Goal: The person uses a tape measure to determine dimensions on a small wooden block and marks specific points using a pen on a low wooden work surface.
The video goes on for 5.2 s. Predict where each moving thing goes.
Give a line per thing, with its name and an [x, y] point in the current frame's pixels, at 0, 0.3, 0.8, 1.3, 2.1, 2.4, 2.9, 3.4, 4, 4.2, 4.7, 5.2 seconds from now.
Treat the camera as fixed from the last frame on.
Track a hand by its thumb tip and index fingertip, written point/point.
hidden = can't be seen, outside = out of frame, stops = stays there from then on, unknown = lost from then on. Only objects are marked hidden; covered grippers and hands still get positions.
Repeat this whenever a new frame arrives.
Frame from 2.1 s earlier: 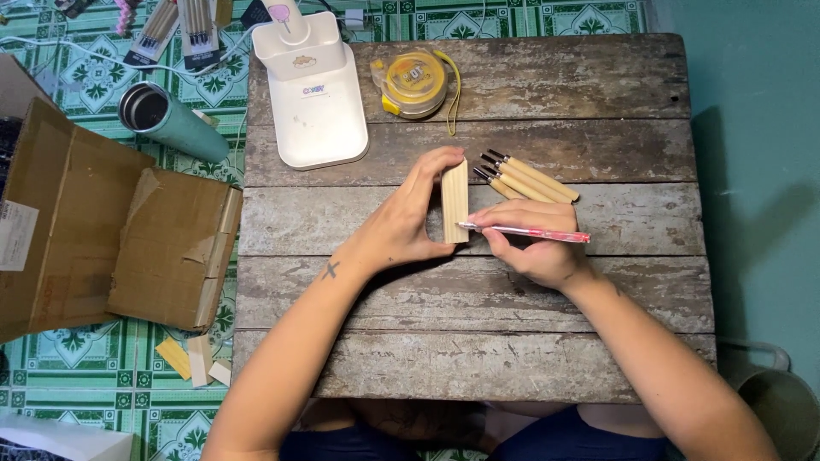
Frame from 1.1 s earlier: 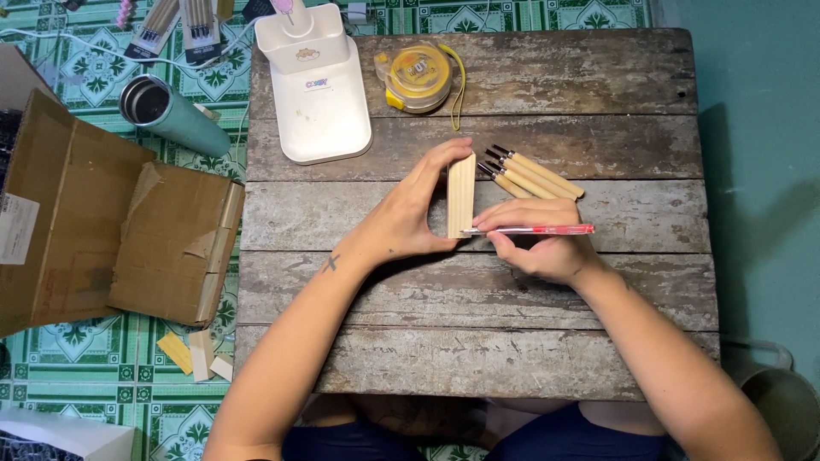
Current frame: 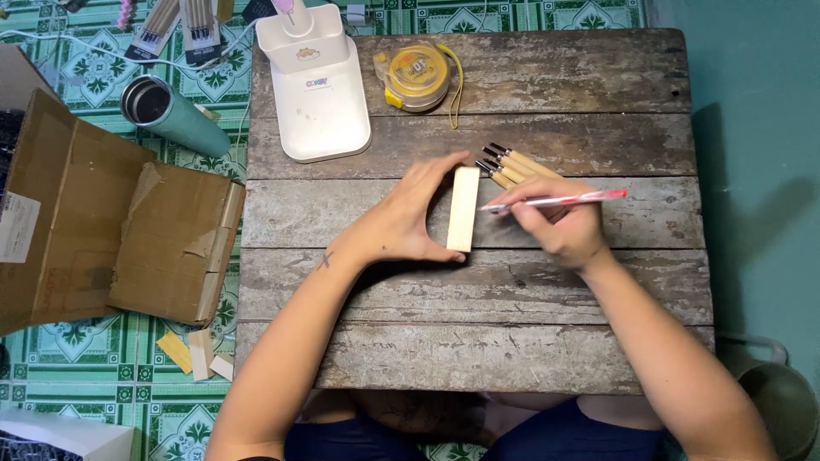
red and clear pen: [553, 201] [568, 183] [543, 198] [545, 213] [538, 228] [541, 230] [538, 229] [537, 227] [536, 226] [537, 225] [538, 223] [541, 240]
left hand: [458, 259]/[468, 155] [463, 283]/[466, 157] [470, 244]/[457, 181] [472, 220]/[468, 164] [472, 220]/[472, 172] [473, 224]/[475, 177] [471, 225]/[475, 180] [471, 226]/[475, 180] [471, 225]/[475, 179] [471, 225]/[474, 180] [457, 213]/[474, 175] [455, 215]/[475, 172]
right hand: [510, 206]/[504, 207] [529, 184]/[521, 181] [497, 199]/[494, 192] [495, 207]/[499, 200] [491, 206]/[494, 202] [492, 207]/[492, 207] [493, 209]/[492, 207] [491, 206]/[491, 208] [491, 208]/[490, 208] [491, 206]/[490, 207] [492, 207]/[491, 206] [490, 234]/[487, 237]

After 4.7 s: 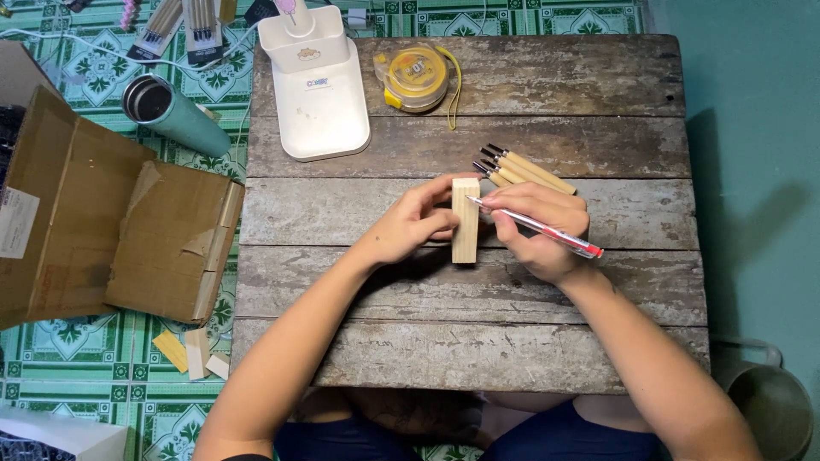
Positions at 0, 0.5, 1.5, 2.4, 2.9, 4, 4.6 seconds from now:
red and clear pen: [536, 225] [538, 242] [540, 239] [546, 222] [545, 211] stops
right hand: [490, 210]/[490, 208] [489, 236]/[485, 239] [490, 238]/[490, 243] [496, 218]/[496, 218] [496, 199]/[496, 199] stops

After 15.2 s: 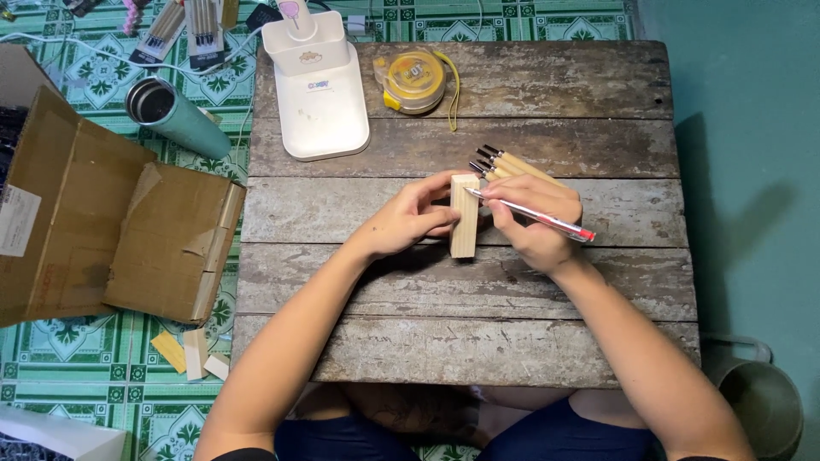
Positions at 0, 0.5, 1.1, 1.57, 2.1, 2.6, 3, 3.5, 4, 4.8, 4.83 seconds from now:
red and clear pen: [530, 213] [530, 214] [530, 211] [532, 211] [543, 203] [556, 205] stops
right hand: [486, 199]/[485, 200] [488, 198]/[485, 201] [487, 196]/[485, 196] [489, 196]/[486, 197] [499, 192]/[497, 192] [503, 201]/[503, 202] [501, 201]/[502, 199] [498, 199]/[497, 196] stops

